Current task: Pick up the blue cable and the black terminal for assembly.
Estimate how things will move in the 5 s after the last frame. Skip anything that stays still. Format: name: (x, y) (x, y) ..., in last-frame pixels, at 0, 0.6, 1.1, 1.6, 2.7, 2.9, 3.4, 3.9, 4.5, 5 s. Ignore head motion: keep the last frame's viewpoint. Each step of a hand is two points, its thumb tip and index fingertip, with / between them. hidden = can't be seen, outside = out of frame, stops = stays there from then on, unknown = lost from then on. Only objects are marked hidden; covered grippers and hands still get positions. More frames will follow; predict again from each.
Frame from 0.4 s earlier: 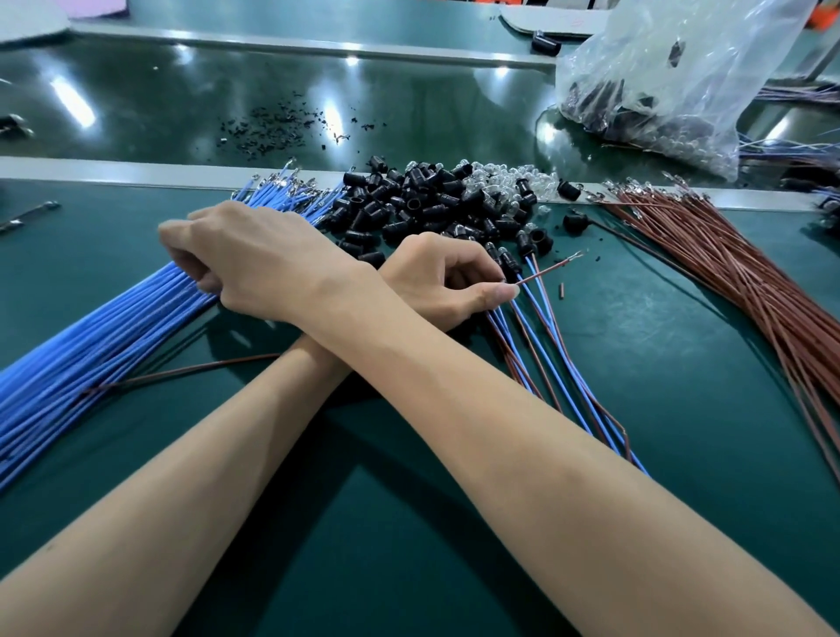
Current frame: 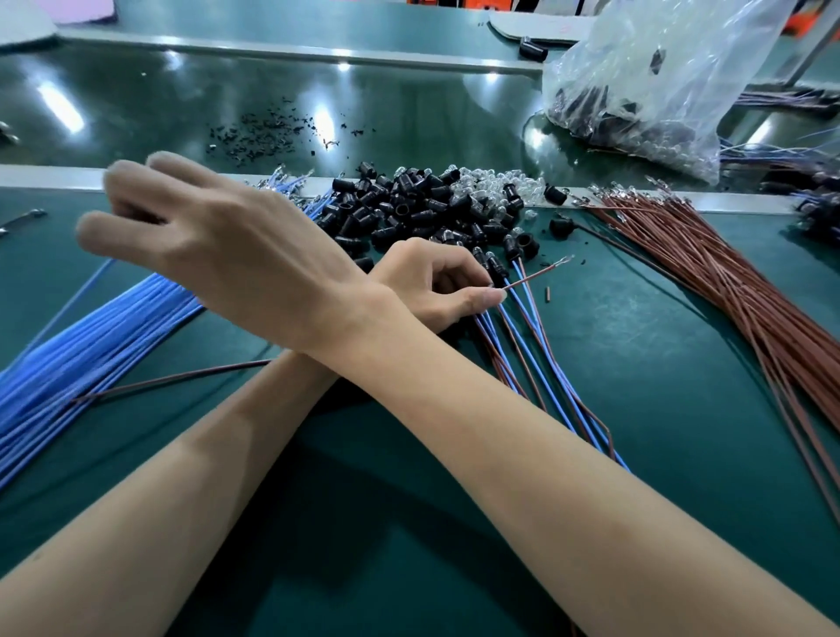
brown cable: hidden (367, 334) (329, 359) (315, 356) (311, 345) (317, 346) (318, 341) (337, 335) (322, 330) (323, 335)
black terminal: hidden (450, 262) (437, 308) (426, 282) (449, 290) (456, 292) (460, 294) (474, 295) (462, 282) (465, 283)
blue cable: hidden (435, 250) (529, 254) (576, 226) (657, 251) (647, 262) (656, 269) (649, 276) (654, 265) (651, 264)

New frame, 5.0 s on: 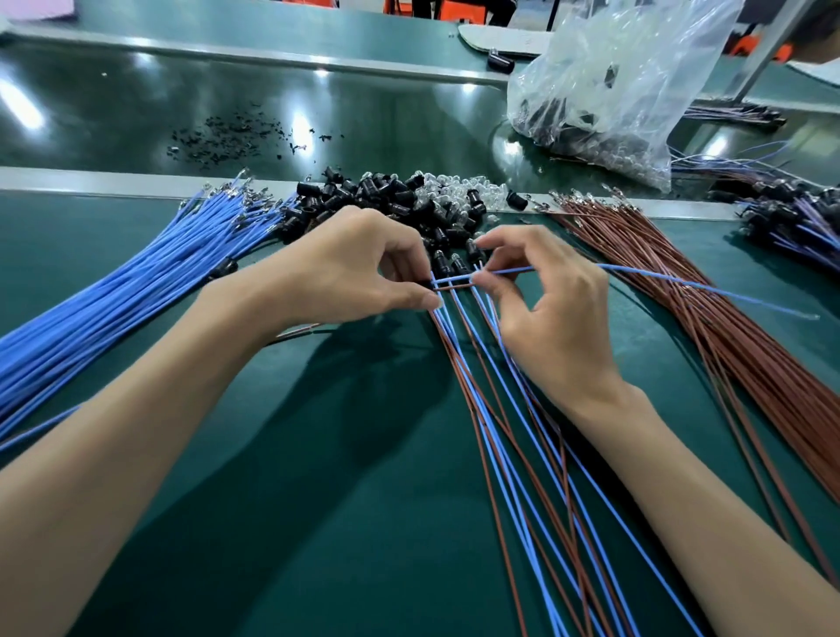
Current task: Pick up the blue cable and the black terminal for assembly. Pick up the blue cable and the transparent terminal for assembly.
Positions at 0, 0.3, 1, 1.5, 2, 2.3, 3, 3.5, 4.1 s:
brown cable: (282, 338) (278, 329) (452, 289) (293, 332) (308, 347) (274, 329) (253, 345) (282, 339) (304, 337)
blue cable: (597, 265) (540, 259) (445, 277) (307, 328) (308, 344) (274, 323) (260, 332) (285, 335) (308, 335)
transparent terminal: hidden hidden hidden hidden hidden hidden (475, 224) (472, 219) (474, 265)
left hand: (441, 304)/(426, 292) (429, 302)/(414, 291) (432, 303)/(417, 292) (446, 295)/(423, 285) (469, 297)/(452, 291) (417, 205)/(417, 213) (411, 257)/(405, 266) (422, 265)/(422, 269) (447, 280)/(442, 288)
right hand: (481, 271)/(482, 244) (513, 253)/(506, 231) (498, 249)/(505, 223) (525, 231)/(544, 199) (480, 258)/(520, 241) (513, 231)/(512, 243) (477, 229)/(470, 227) (470, 224)/(467, 211) (468, 274)/(475, 267)

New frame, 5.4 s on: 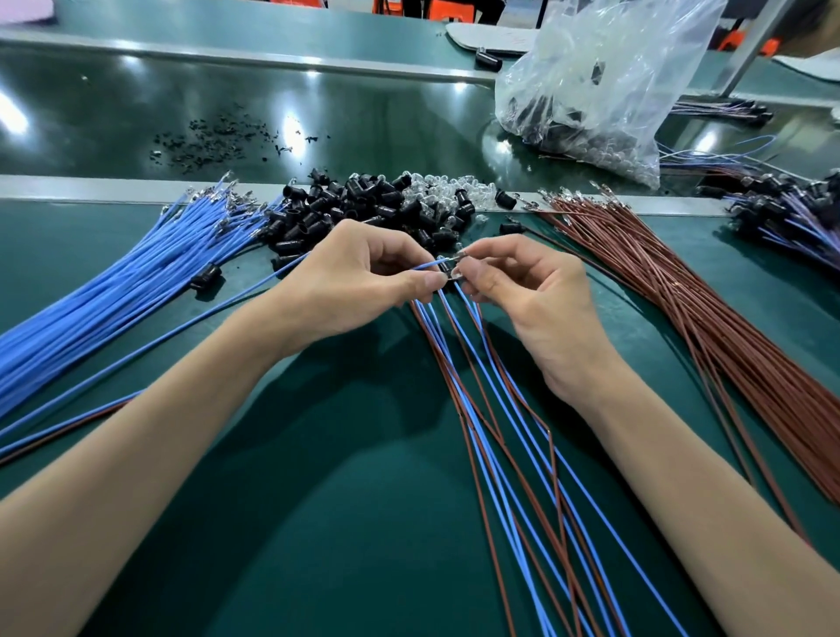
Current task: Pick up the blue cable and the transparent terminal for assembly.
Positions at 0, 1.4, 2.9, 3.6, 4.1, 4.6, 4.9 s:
brown cable: (92, 418) (137, 398) (156, 401) (58, 451) (122, 386) (320, 318) (124, 382)
black terminal: hidden hidden hidden (399, 286) (389, 302) (368, 304) (396, 293)
blue cable: (121, 401) (150, 386) (176, 386) (124, 399) (139, 368) (320, 314) (144, 365)
transparent terminal: (455, 267) (451, 271) (461, 248) (462, 253) (454, 274) (436, 282) (460, 264)
left hand: (444, 280)/(445, 284) (449, 270)/(440, 283) (454, 234)/(456, 242) (454, 251)/(451, 271) (455, 281)/(444, 296) (434, 292)/(429, 309) (455, 264)/(461, 271)
right hand: (458, 266)/(459, 255) (451, 276)/(450, 269) (465, 256)/(486, 227) (473, 264)/(481, 233) (458, 280)/(461, 252) (431, 289)/(438, 253) (455, 270)/(461, 236)

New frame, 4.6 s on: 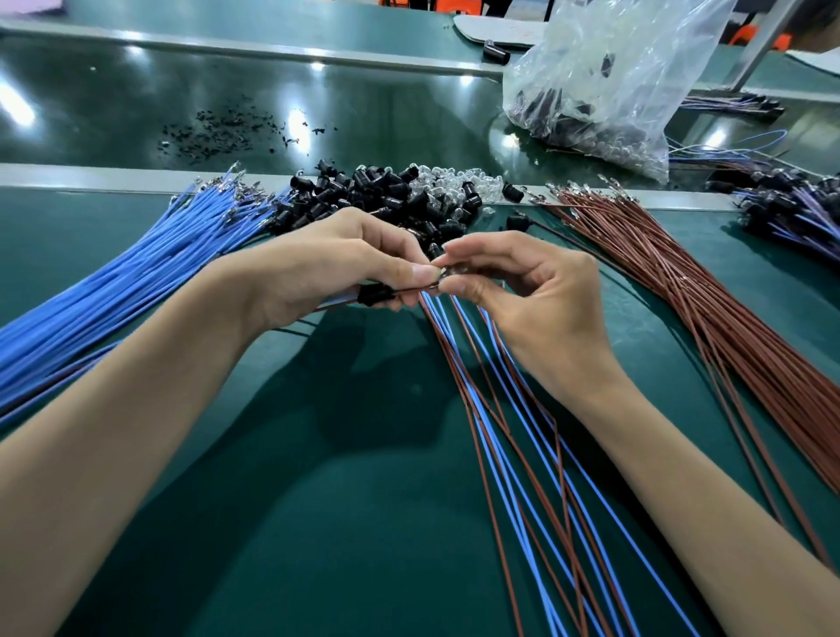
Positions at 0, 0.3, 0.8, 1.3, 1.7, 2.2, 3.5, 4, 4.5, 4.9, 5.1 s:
brown cable: (328, 306) (136, 366) (150, 362) (151, 356) (139, 362) (343, 303) (253, 317) (261, 309) (274, 330) (280, 335) (278, 340)
black terminal: (375, 293) (404, 283) (403, 286) (399, 291) (397, 292) (391, 293) (418, 273) (425, 269) (453, 280) (467, 288) (467, 288)
blue cable: (328, 302) (155, 349) (172, 344) (184, 330) (169, 334) (342, 301) (246, 316) (241, 314) (125, 350) (70, 398) (77, 394)
transparent terminal: (444, 272) (467, 254) (469, 254) (462, 261) (466, 264) (452, 269) (469, 263) (473, 261) (477, 273) (488, 284) (493, 290)
left hand: (442, 281)/(436, 298) (462, 255)/(468, 261) (467, 250)/(469, 267) (459, 261)/(459, 273) (462, 262)/(457, 276) (455, 250)/(457, 278) (427, 266)/(412, 298) (427, 274)/(419, 280) (459, 276)/(444, 313) (463, 286)/(446, 329) (460, 289)/(438, 326)
right hand: (438, 279)/(446, 243) (462, 260)/(468, 226) (460, 262)/(471, 234) (454, 265)/(465, 245) (450, 270)/(462, 247) (452, 271)/(453, 255) (472, 264)/(467, 255) (477, 264)/(474, 250) (467, 275)/(465, 264) (442, 301)/(441, 276) (443, 297)/(441, 279)

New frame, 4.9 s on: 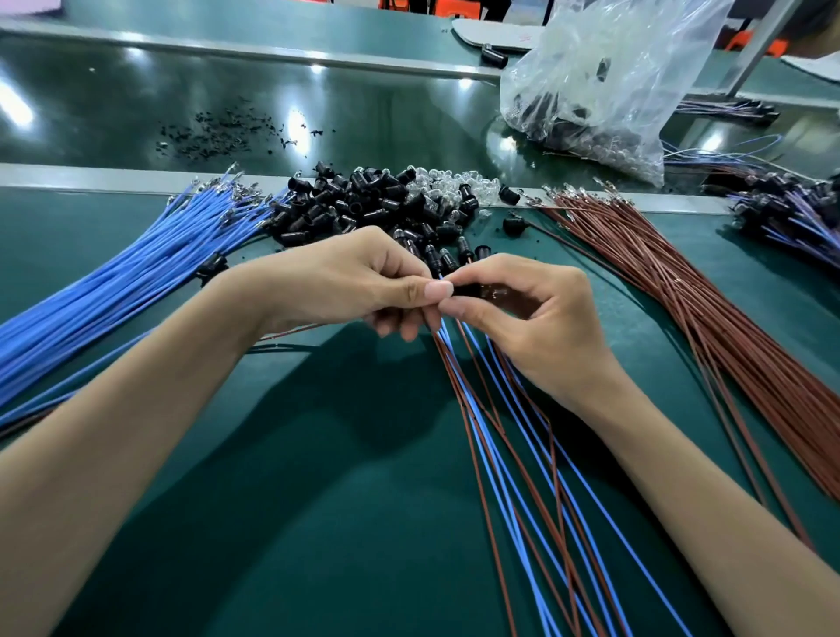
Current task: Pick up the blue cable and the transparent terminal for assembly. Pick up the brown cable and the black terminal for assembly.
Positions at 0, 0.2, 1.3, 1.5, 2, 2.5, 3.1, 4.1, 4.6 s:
brown cable: (276, 335) (273, 340) (494, 427) (484, 411) stops
black terminal: (462, 289) (462, 288) (396, 231) (377, 236) (363, 243) hidden hidden hidden hidden
blue cable: (66, 397) (73, 392) (498, 434) (485, 418) stops
transparent terminal: (483, 285) (488, 291) (392, 219) (372, 226) (357, 234) hidden hidden hidden hidden
brown cable: hidden hidden (675, 319) (603, 275) (657, 209) (551, 304) (646, 336) (533, 256) (564, 216)
black terminal: hidden hidden hidden hidden hidden (378, 229) (478, 304) (430, 251) (460, 276)
left hand: (458, 286)/(441, 330) (455, 290)/(433, 326) (436, 257)/(416, 300) (386, 224)/(353, 256) (365, 262)/(344, 255) (402, 230)/(379, 238) (486, 309)/(468, 299) (440, 265)/(425, 253) (473, 291)/(480, 272)
right hand: (437, 302)/(437, 277) (438, 298)/(436, 280) (576, 268)/(592, 250) (588, 266)/(597, 264) (648, 185)/(663, 191) (552, 297)/(566, 301) (491, 252)/(496, 256) (523, 235)/(512, 259) (502, 243)/(513, 240)

